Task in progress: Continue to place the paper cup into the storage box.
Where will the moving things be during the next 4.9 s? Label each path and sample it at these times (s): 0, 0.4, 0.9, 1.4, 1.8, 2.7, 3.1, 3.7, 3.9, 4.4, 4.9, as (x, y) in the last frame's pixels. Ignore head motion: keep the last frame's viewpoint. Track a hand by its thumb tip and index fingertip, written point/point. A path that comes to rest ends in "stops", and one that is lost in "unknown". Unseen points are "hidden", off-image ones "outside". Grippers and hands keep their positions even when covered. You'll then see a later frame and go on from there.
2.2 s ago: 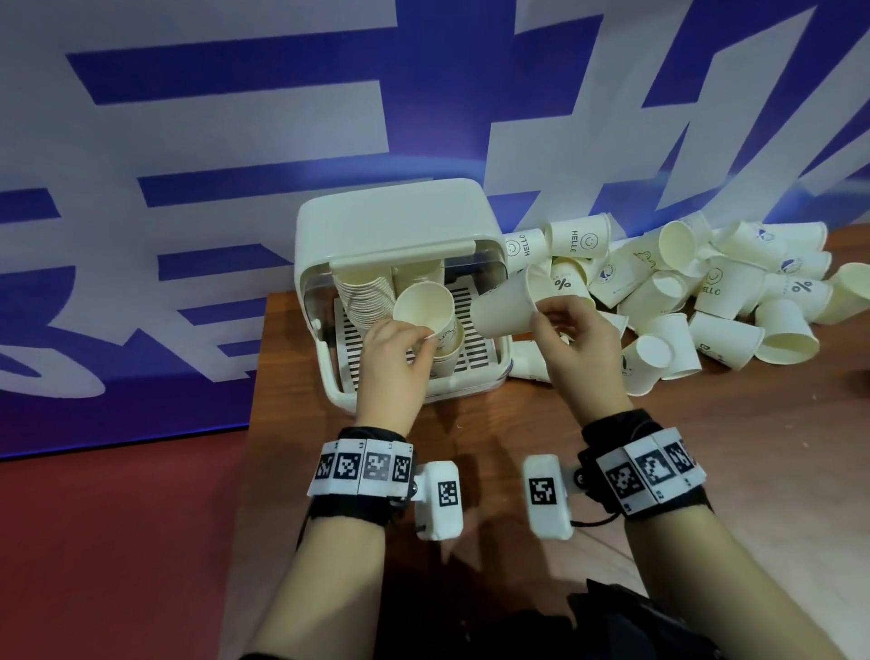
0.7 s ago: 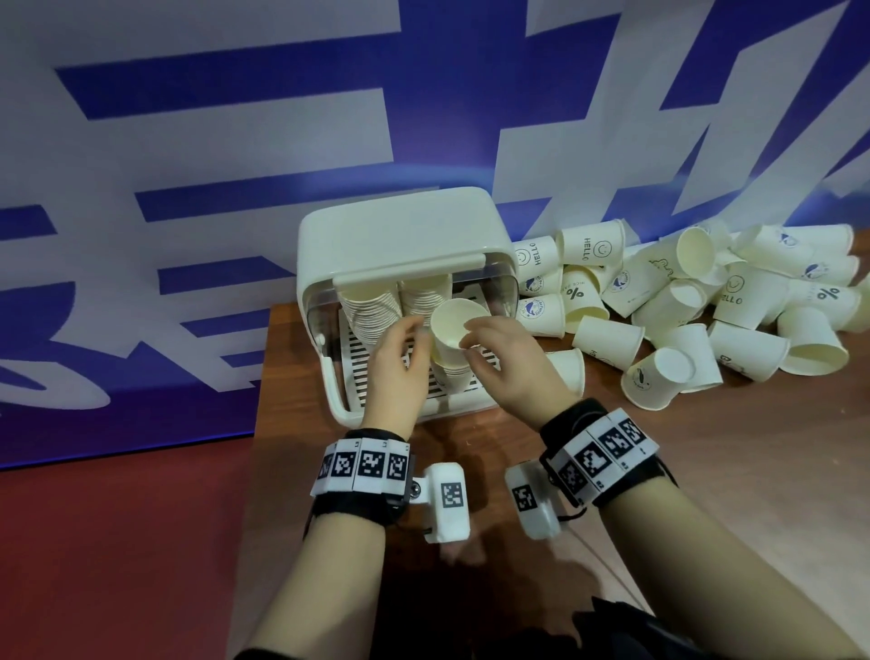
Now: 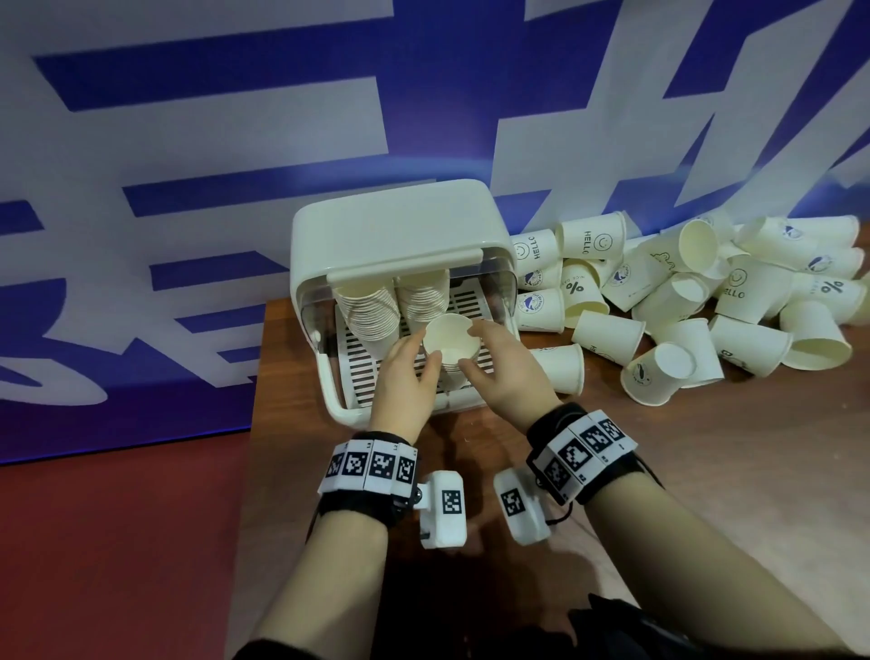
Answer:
white paper cup with yellowish print: (687, 249) (687, 249) (687, 249) (687, 249) (687, 249) (716, 239) (754, 229) (707, 295) (675, 315) (557, 341) (463, 331)
white HELLO smiley paper cup: (749, 288) (749, 288) (749, 288) (749, 288) (749, 288) (760, 287) (780, 275) (741, 314) (702, 322) (603, 336) (546, 330)
left hand: (434, 347)/(422, 323) (451, 341)/(442, 308) (571, 330)/(563, 294) (697, 291)/(693, 260) (700, 264)/(698, 235) (723, 260)/(691, 219) (779, 245)/(717, 213) (725, 309)/(660, 259) (686, 329)/(616, 265) (572, 350)/(513, 292) (495, 336)/(429, 288)
right hand: (461, 356)/(469, 325) (535, 363)/(538, 334) (695, 360)/(689, 340) (816, 324)/(809, 306) (820, 275)/(820, 251) (800, 280)/(786, 275) (820, 285)/(815, 283) (804, 312)/(799, 311) (751, 318)/(755, 315) (640, 336)/(644, 332) (571, 334)/(578, 333)

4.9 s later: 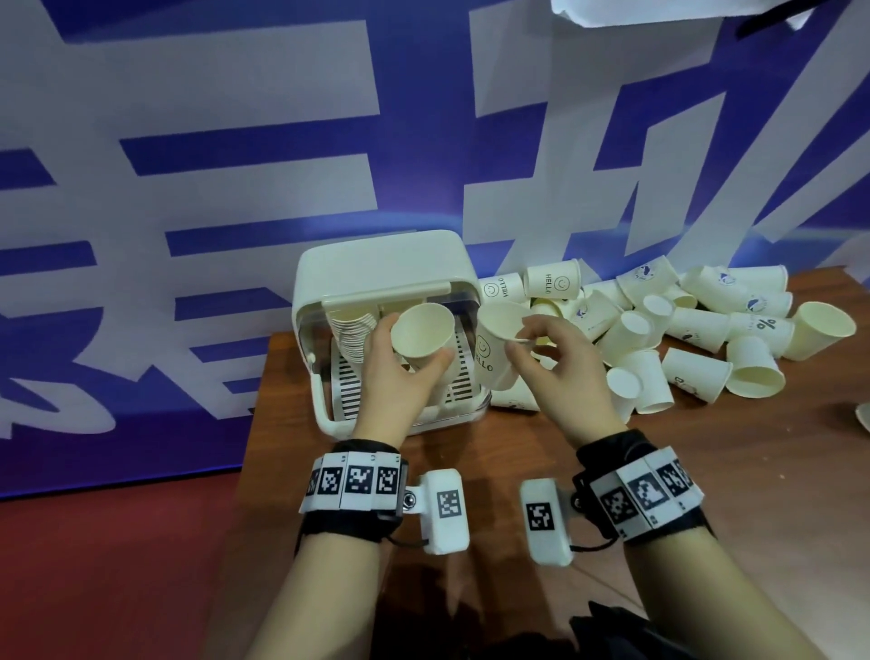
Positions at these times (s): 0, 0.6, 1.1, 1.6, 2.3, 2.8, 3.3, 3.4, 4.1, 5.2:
white paper cup with yellowish print: (423, 336) (416, 336) (425, 352) (412, 358) (412, 358) hidden hidden hidden hidden hidden
white HELLO smiley paper cup: (498, 344) (495, 344) (468, 330) (427, 328) (432, 340) (426, 352) (425, 356) stops
left hand: (452, 345)/(402, 309) (441, 350)/(398, 316) (447, 371)/(405, 336) (419, 373)/(390, 332) (397, 331)/(400, 321) (398, 347)/(403, 331) (401, 354)/(404, 338) (399, 350)/(397, 336) (485, 340)/(483, 316) (647, 402)/(626, 360)
right hand: (511, 342)/(516, 341) (507, 341)/(512, 341) (482, 341)/(488, 342) (439, 346)/(444, 343) (444, 364)/(448, 360) (433, 368)/(440, 362) (428, 371)/(438, 350) (434, 365)/(441, 339) (598, 379)/(595, 362) (703, 391)/(701, 359)

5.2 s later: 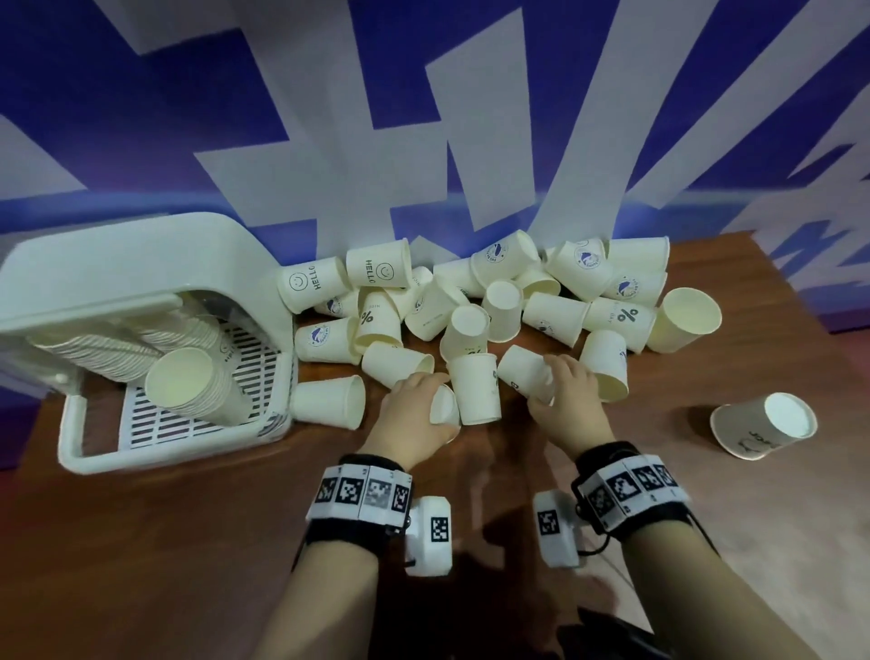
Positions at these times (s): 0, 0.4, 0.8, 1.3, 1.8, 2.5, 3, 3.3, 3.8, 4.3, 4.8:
white paper cup with blue logo: (443, 408) (438, 421) (418, 428) (345, 379) (276, 436) (121, 408) (87, 368) (126, 360) (164, 363) (188, 376) hidden
white paper cup with dark print: (526, 373) (520, 376) (528, 364) (428, 420) (335, 434) (242, 420) (243, 418) (253, 413) (265, 412) (226, 392) (151, 375)
left hand: (455, 422)/(446, 368) (445, 430)/(438, 375) (426, 424)/(399, 403) (339, 402)/(300, 380) (289, 469)/(234, 365) (139, 421)/(84, 392) (110, 389)/(51, 358) (146, 382)/(88, 326) (175, 382)/(133, 337) (195, 398)/(163, 356) (161, 386)/(163, 350)
right hand: (535, 400)/(543, 360) (533, 406)/(543, 363) (515, 397)/(554, 359) (414, 440)/(441, 378) (297, 458)/(318, 376) (225, 444)/(282, 368) (230, 440)/(282, 377) (242, 434)/(287, 370) (251, 435)/(298, 371) (212, 416)/(262, 348) (134, 398)/(173, 324)

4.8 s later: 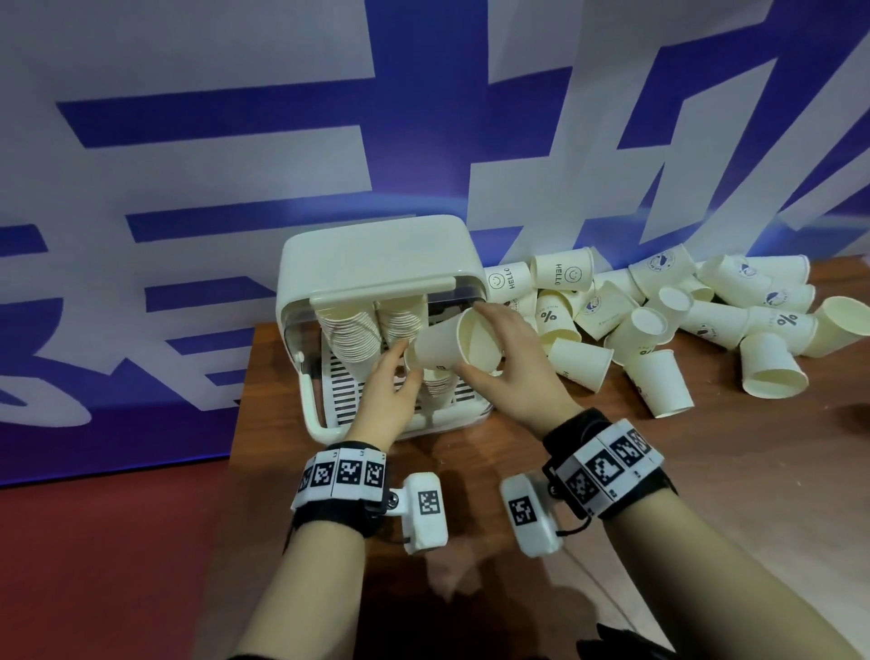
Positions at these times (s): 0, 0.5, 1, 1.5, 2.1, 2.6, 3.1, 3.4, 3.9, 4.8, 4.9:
white paper cup with dark print: (455, 343) (439, 354) (434, 357) (435, 354) (435, 354) (435, 354) (435, 354) (435, 354) (435, 354) hidden hidden
white paper cup: (520, 392) (520, 392) (520, 392) (520, 392) (520, 392) (539, 389) (550, 408) (560, 405) (539, 394) (425, 340) (415, 330)
white paper cup with dark print: (659, 382) (659, 382) (659, 382) (659, 382) (659, 382) (662, 380) (654, 400) (660, 404) (622, 401) (533, 390) (525, 386)
left hand: (418, 362)/(409, 333) (403, 347)/(406, 335) (413, 359)/(412, 337) (438, 348)/(418, 319) (568, 380)/(559, 335) (568, 408)/(542, 349) (561, 429)/(549, 373) (581, 432)/(549, 370) (562, 421)/(523, 351) (450, 364)/(410, 304) (439, 353)/(393, 293)
right hand: (453, 359)/(471, 301) (422, 369)/(443, 321) (425, 374)/(444, 325) (531, 382)/(538, 355) (672, 386)/(671, 368) (673, 375)/(671, 356) (645, 393)/(661, 369) (649, 393)/(673, 375) (609, 393)/(631, 363) (514, 379)/(547, 338) (504, 374)/(539, 334)

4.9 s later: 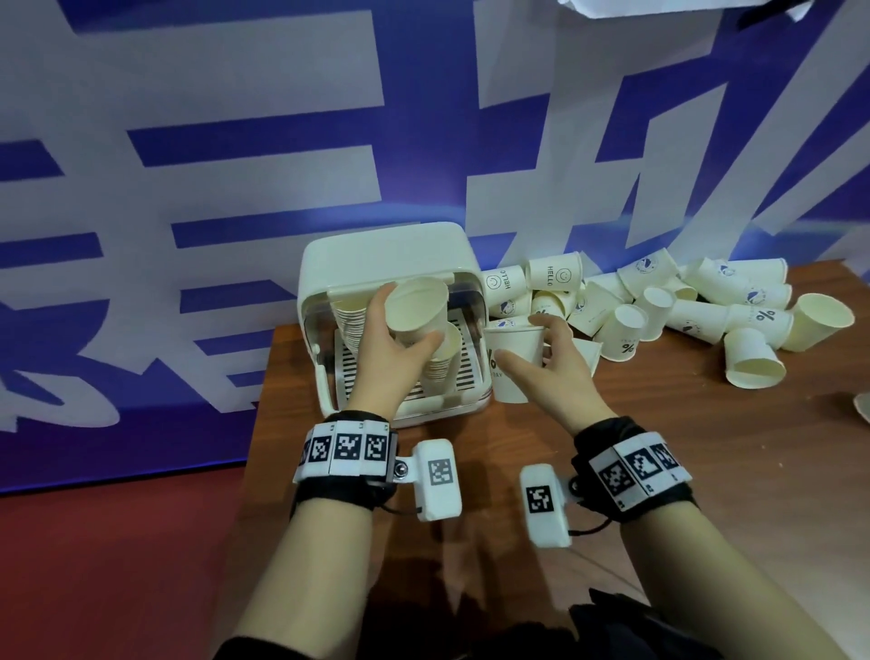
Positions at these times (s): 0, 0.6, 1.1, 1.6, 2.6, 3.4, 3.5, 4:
white paper cup: (417, 314) (428, 315) (438, 344) (437, 347) hidden hidden hidden hidden
white paper cup with dark print: (514, 362) (518, 362) (518, 365) (499, 339) (441, 331) (438, 342) stops
left hand: (438, 332)/(399, 282) (446, 335)/(416, 291) (460, 357)/(421, 318) (448, 347)/(420, 318) (419, 324)/(421, 305) (416, 337)/(420, 322) (416, 332)/(410, 320) (443, 316)/(438, 287)
right hand: (495, 350)/(526, 317) (501, 351)/(531, 317) (502, 356)/(535, 320) (479, 342)/(527, 295) (421, 348)/(448, 301) (431, 358)/(450, 313) (430, 356)/(454, 310) (540, 350)/(558, 323)

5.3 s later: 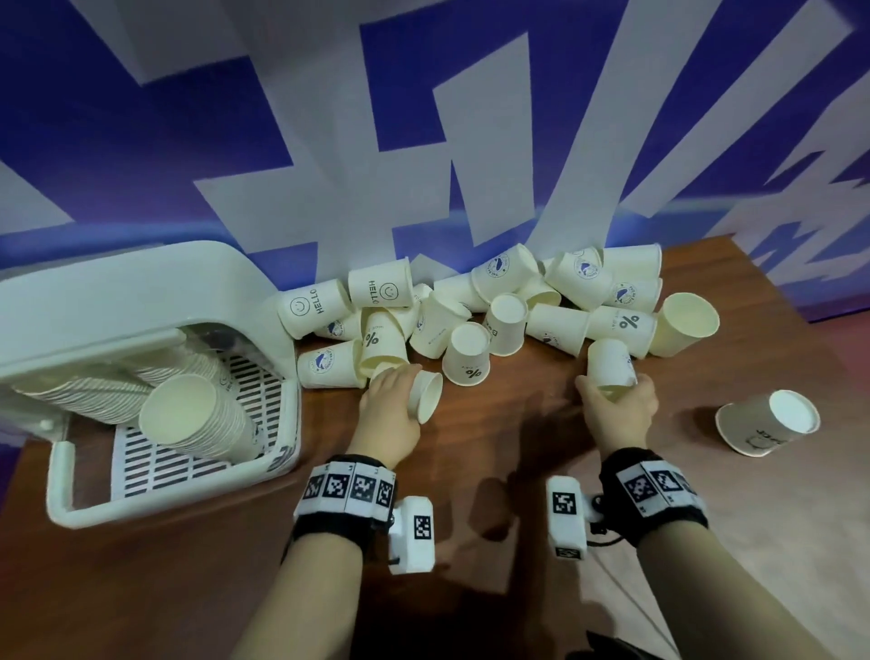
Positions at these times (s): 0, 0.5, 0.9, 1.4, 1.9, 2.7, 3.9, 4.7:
white paper cup: (415, 393) (417, 401) (430, 422) (401, 420) (308, 440) (65, 492) (132, 408) (172, 411)
white paper cup with blue logo: (612, 367) (604, 374) (589, 395) (531, 407) (431, 437) (212, 482) (208, 424) (147, 415)
left hand: (405, 410)/(416, 356) (413, 416)/(420, 365) (439, 444)/(424, 392) (414, 443)/(385, 388) (323, 459)/(287, 407) (82, 496)/(10, 423) (166, 424)/(101, 385) (185, 429)/(149, 381)
right hand: (581, 380)/(636, 376) (586, 397)/(633, 387) (576, 421)/(623, 400) (534, 409)/(565, 395) (423, 432)/(473, 383) (223, 461)/(275, 404) (223, 409)/(273, 360) (180, 417)/(222, 357)

